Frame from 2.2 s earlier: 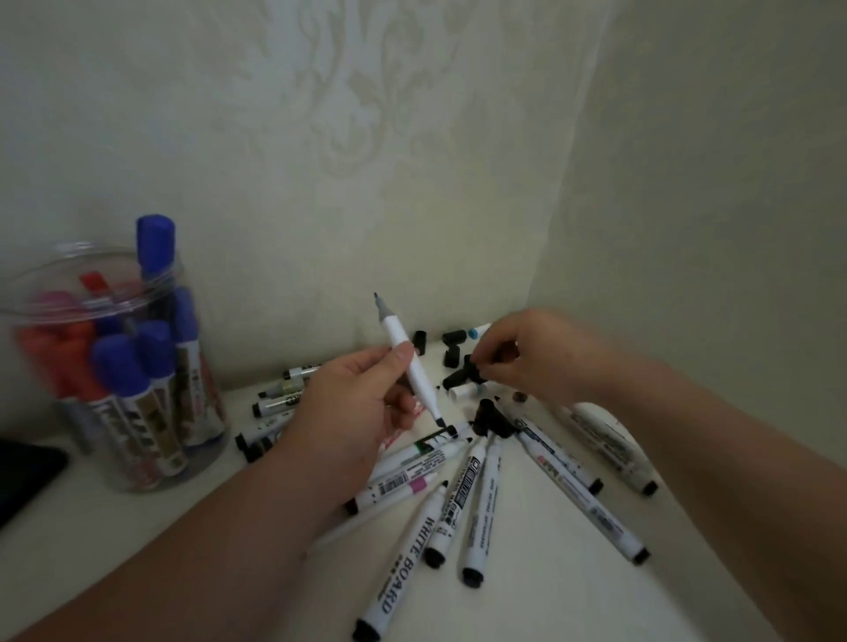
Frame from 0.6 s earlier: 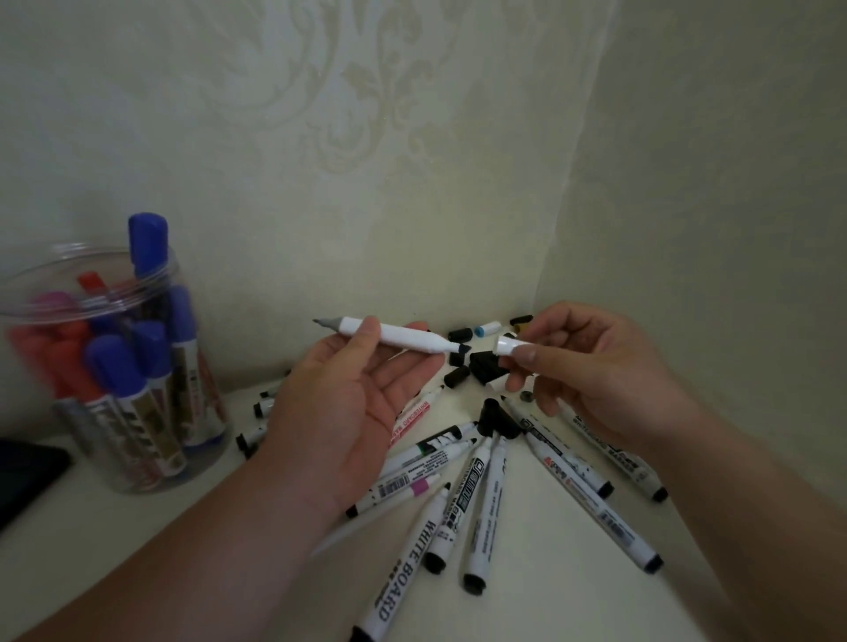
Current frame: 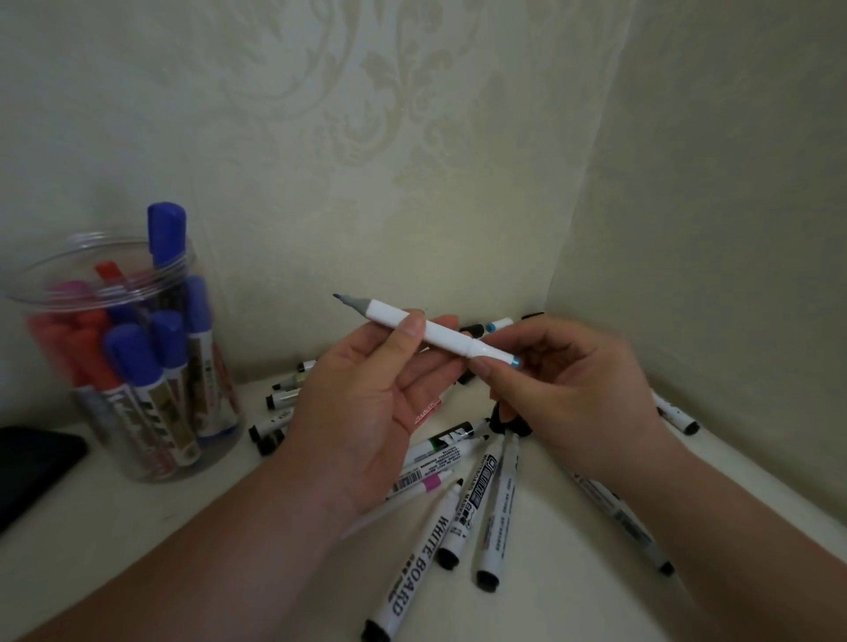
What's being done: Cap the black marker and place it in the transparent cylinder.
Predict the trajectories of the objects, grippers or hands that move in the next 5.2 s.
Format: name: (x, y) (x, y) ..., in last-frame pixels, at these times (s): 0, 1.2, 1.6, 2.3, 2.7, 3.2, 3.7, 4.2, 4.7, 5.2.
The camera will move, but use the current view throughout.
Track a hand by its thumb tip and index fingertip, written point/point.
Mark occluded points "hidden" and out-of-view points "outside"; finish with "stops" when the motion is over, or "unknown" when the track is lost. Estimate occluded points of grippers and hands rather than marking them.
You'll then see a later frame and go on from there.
white dual-tip marker: (417, 327) (409, 328) (421, 339) (434, 391) (441, 404) (439, 409) (456, 388) (121, 90) (147, 240) (160, 313)
white cap with blue end: (496, 356) hidden hidden hidden hidden hidden hidden (58, 231) hidden hidden
white cap with blue end: (499, 324) (494, 326) (505, 252) (542, 366) (521, 384) (510, 395) (517, 342) outside (177, 169) (154, 270)
left hand: (417, 321)/(435, 317) (411, 318)/(434, 323) (431, 331)/(435, 315) (493, 378)/(497, 369) (502, 402)/(505, 384) (495, 403)/(508, 386) (452, 361)/(469, 353) (361, 321)/(329, 353) (369, 343)/(339, 368) (389, 345)/(357, 375)
right hand: (476, 363)/(480, 346) (500, 323)/(489, 318) (501, 260)/(507, 262) (538, 371)/(539, 365) (517, 398)/(518, 383) (513, 402)/(499, 391) (506, 348)/(493, 354) (221, 0)/outside (104, 199)/(154, 240) (322, 193)/(329, 227)

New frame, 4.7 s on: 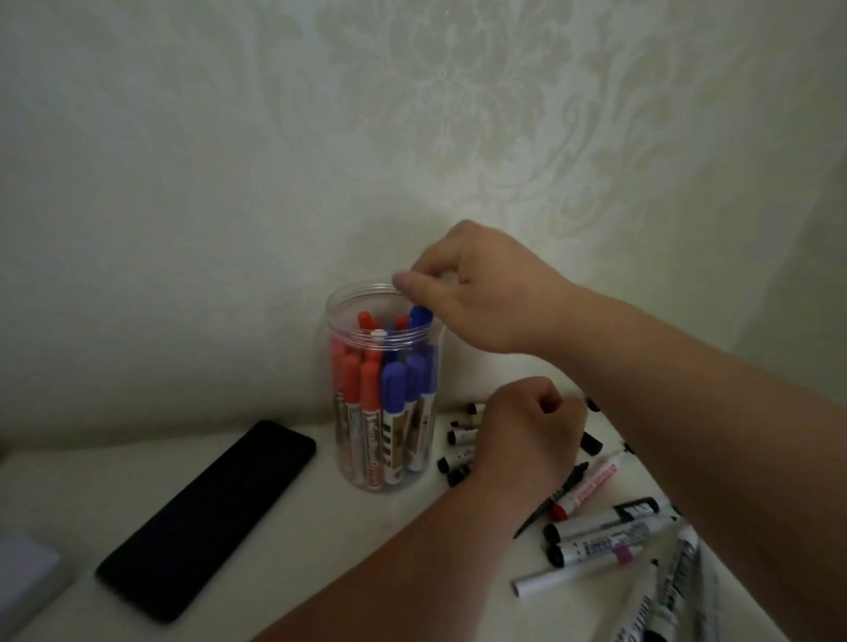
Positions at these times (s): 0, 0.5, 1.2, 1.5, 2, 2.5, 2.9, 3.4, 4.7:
white dual-tip marker: (483, 314) (436, 360) hidden hidden hidden hidden hidden hidden hidden
white cap with blue end: (515, 265) (438, 326) hidden hidden hidden hidden hidden hidden hidden
thick black WHITE BOARD marker: (637, 609) (637, 609) (637, 609) (642, 627) (707, 528) (698, 572) (687, 598) stops
slim black whiteboard marker: (708, 596) (708, 596) (708, 596) (728, 641) (812, 557) (809, 553) (751, 545) (692, 503) (740, 540)
black marker cap: hidden hidden hidden hidden (751, 514) (751, 514) (734, 509) (716, 503) outside
left hand: (566, 402)/(548, 423) (584, 407)/(552, 431) (716, 637)/(643, 573) (674, 625)/(632, 569) (676, 514)/(667, 494) (686, 549)/(657, 539) (794, 556)/(749, 513) (706, 493)/(726, 483) (792, 545)/(807, 533)
right hand: (402, 267)/(417, 297) (583, 276)/(579, 303) (710, 536)/(772, 574) (713, 548)/(784, 582) (780, 495)/(803, 534) (795, 503)/(807, 533) (739, 490)/(750, 521) (710, 505)/(708, 480) outside/(816, 508)

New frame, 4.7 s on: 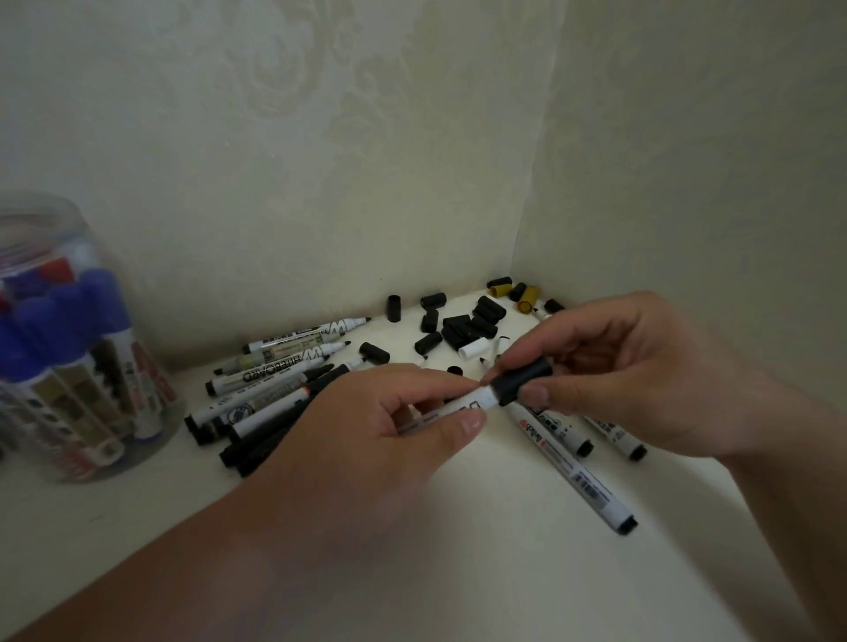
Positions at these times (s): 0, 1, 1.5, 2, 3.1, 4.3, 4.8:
slim black whiteboard marker: (437, 417) (393, 399) (454, 456) (450, 426) (411, 386) hidden (477, 509)
black marker cap: (521, 380) (533, 354) (512, 368) stops
black marker with bold label: (549, 417) (549, 417) (549, 417) (549, 417) (549, 417) (454, 382) (343, 330)
left hand: (481, 407)/(501, 391) (418, 331)/(429, 348) (476, 392)/(427, 379) (444, 380)/(421, 385) (412, 373)/(414, 343) (452, 363)/(475, 376) (343, 302)/(377, 313)
right hand: (535, 400)/(504, 365) (532, 357)/(547, 350) (610, 337)/(589, 355) (530, 398)/(541, 400) (556, 402)/(584, 416) (466, 425)/(478, 447) (511, 324)/(502, 328)

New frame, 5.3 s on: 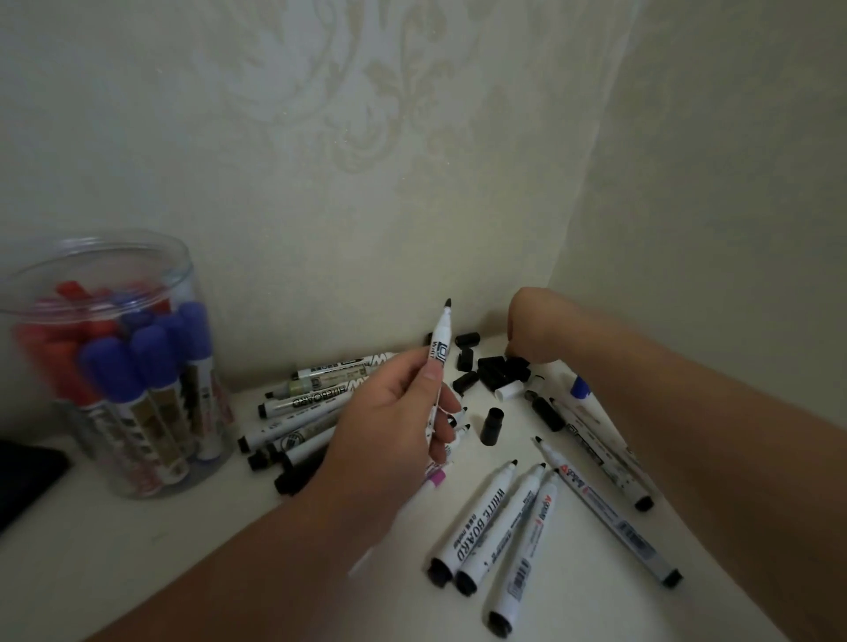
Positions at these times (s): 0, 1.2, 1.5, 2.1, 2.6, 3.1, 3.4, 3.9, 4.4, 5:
black marker with bold label: (433, 377) (484, 409) (483, 409) (481, 417) (479, 420) (478, 419) (478, 422) (467, 441) (461, 428) (465, 434)
black marker cap: hidden (570, 376) (583, 364) (578, 380) (569, 410) (594, 367) (579, 377) (554, 428) (538, 413) (529, 413)
left hand: (437, 363)/(464, 382) (496, 407)/(530, 378) (495, 406)/(531, 370) (499, 413)/(529, 390) (507, 420)/(528, 401) (501, 417)/(528, 401) (501, 422)/(522, 401) (528, 444)/(532, 419) (513, 424)/(517, 417) (519, 423)/(524, 423)
right hand: (516, 343)/(530, 346) (596, 380)/(579, 365) (606, 376)/(591, 349) (613, 398)/(591, 364) (568, 426)/(569, 388) (607, 383)/(594, 367) (597, 391)/(578, 382) (566, 448)/(544, 429) (543, 411)/(553, 437) (538, 419)/(525, 428)

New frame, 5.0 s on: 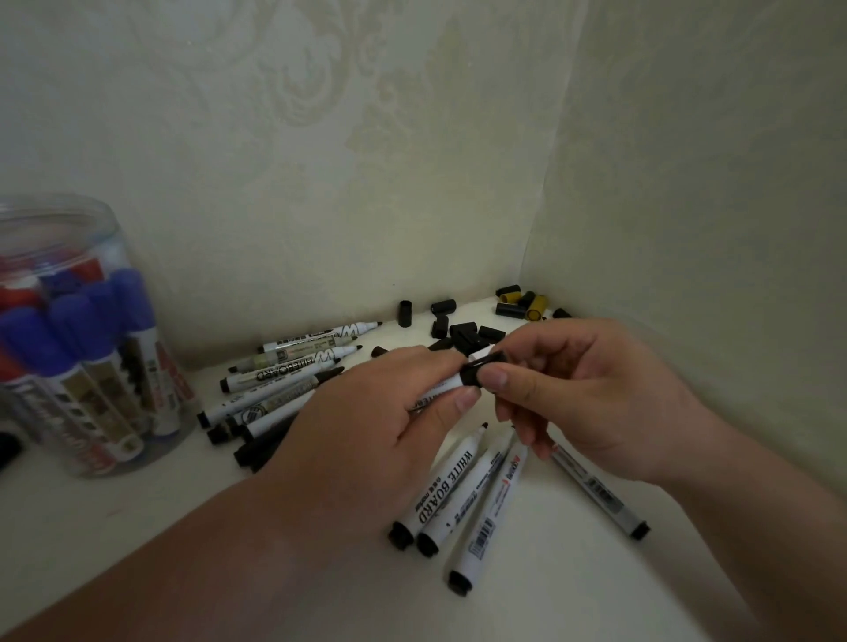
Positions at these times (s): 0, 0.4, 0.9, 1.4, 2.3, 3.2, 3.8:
black marker with bold label: (426, 397) (430, 397) (416, 409) (402, 351) (383, 363) (373, 343) (386, 362)
black marker cap: (483, 369) (488, 368) (478, 384) (412, 293) (367, 291) (360, 290) (383, 296)
black marker with bold label: (579, 414) (579, 414) (579, 414) (579, 414) (446, 369) (409, 364) (443, 373)
black marker cap: hidden hidden hidden hidden hidden (487, 340) (534, 303)
left hand: (474, 380)/(484, 382) (482, 384)/(496, 372) (482, 407)/(480, 395) (427, 339)/(438, 363) (441, 350)/(455, 371) (416, 332)/(421, 368) (453, 368)/(447, 402)
right hand: (490, 374)/(481, 386) (496, 378)/(478, 378) (473, 390)/(464, 403) (566, 345)/(577, 354) (453, 363)/(447, 360) (484, 342)/(479, 328) (547, 292)/(543, 292)

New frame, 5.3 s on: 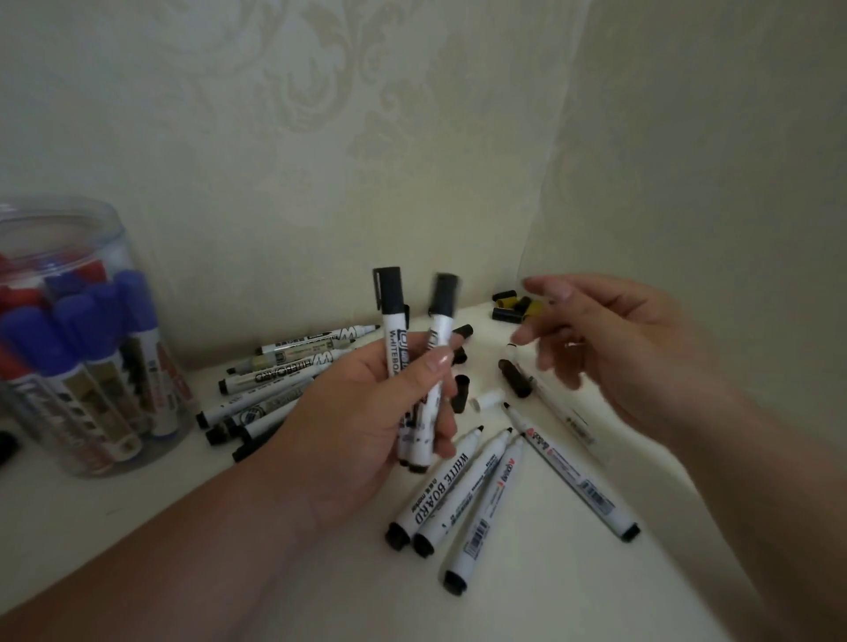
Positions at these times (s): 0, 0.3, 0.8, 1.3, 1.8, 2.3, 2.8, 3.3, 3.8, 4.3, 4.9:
black marker with bold label: (397, 364) (395, 369) (396, 374) (394, 369) (381, 362) (389, 367) (392, 368) (396, 372) (322, 324) (323, 340) (336, 344)
black marker cap: (388, 290) (381, 293) (381, 298) (374, 296) (359, 292) (367, 292) (371, 292) (377, 294) (294, 254) (297, 272) (313, 276)
black marker with bold label: (431, 373) (423, 367) (424, 369) (420, 364) (408, 363) (419, 366) (420, 367) (426, 368) (347, 322) (349, 338) (362, 344)
black marker cap: (445, 294) (410, 293) (411, 297) (402, 293) (387, 293) (398, 294) (403, 292) (411, 291) (320, 252) (320, 271) (336, 275)
black marker with bold label: hidden (591, 360) (581, 357) (491, 328) (435, 354) (440, 356) (443, 358) (449, 355) (368, 311) (365, 328) (378, 332)
left hand: (449, 356)/(468, 355) (439, 358)/(458, 338) (435, 357)/(461, 336) (434, 353)/(454, 335) (426, 352)/(442, 341) (437, 357)/(455, 334) (438, 359)/(462, 327) (441, 379)/(471, 329) (369, 299)/(382, 283) (361, 310)/(380, 302) (375, 315)/(390, 309)
right hand: (544, 291)/(521, 295) (601, 339)/(608, 359) (597, 376)/(616, 391) (502, 372)/(531, 375) (434, 407)/(475, 402) (433, 395)/(457, 411) (426, 406)/(464, 418) (432, 402)/(461, 423) (449, 376)/(474, 396) (475, 325)/(452, 321) (460, 324)/(447, 311)

